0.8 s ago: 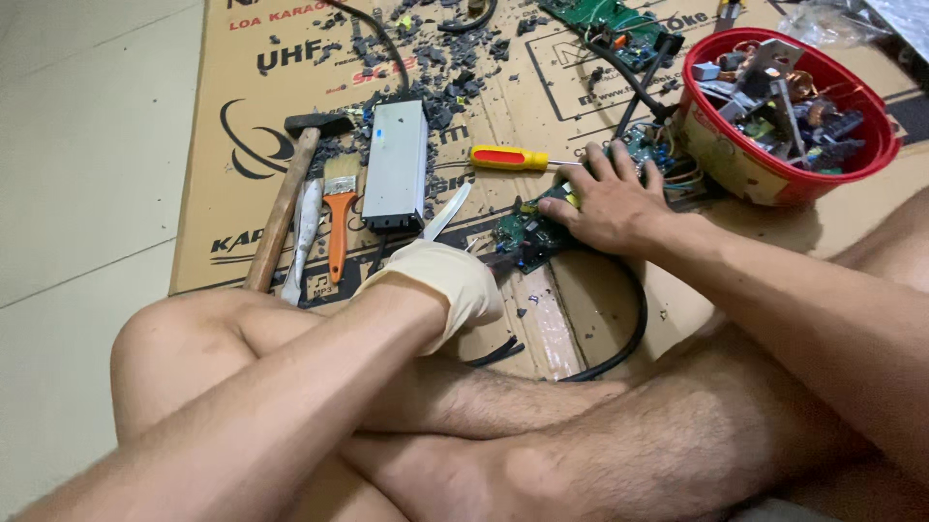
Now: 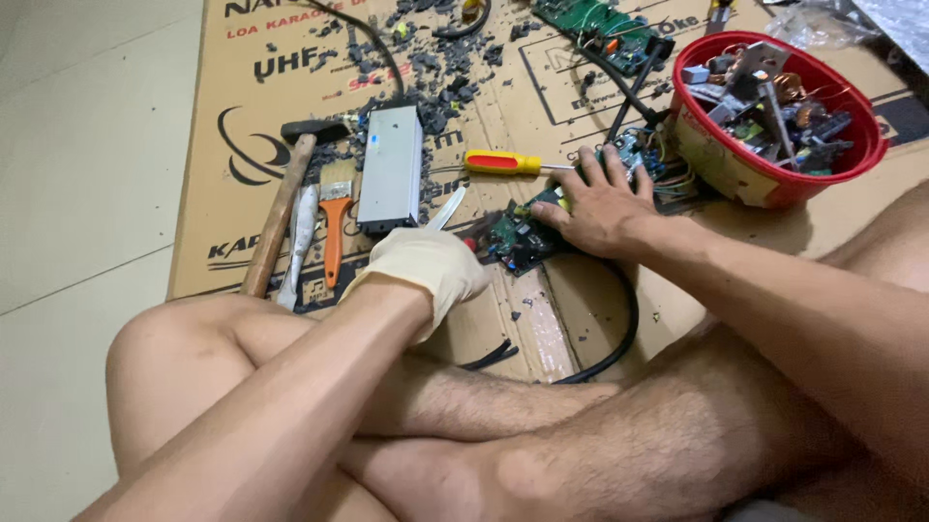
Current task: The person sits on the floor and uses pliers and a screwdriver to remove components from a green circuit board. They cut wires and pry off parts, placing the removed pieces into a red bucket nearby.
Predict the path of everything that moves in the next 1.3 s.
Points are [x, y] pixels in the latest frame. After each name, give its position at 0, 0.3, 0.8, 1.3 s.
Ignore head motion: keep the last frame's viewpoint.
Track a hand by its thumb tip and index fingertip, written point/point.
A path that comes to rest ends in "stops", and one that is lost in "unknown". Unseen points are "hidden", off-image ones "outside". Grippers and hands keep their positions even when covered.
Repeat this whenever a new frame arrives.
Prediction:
red-handled pliers: [470, 244] [470, 257] [462, 270] [472, 265]
left hand: [476, 278]/[450, 277] [467, 282]/[436, 285] [456, 296]/[423, 288] [478, 288]/[451, 292]

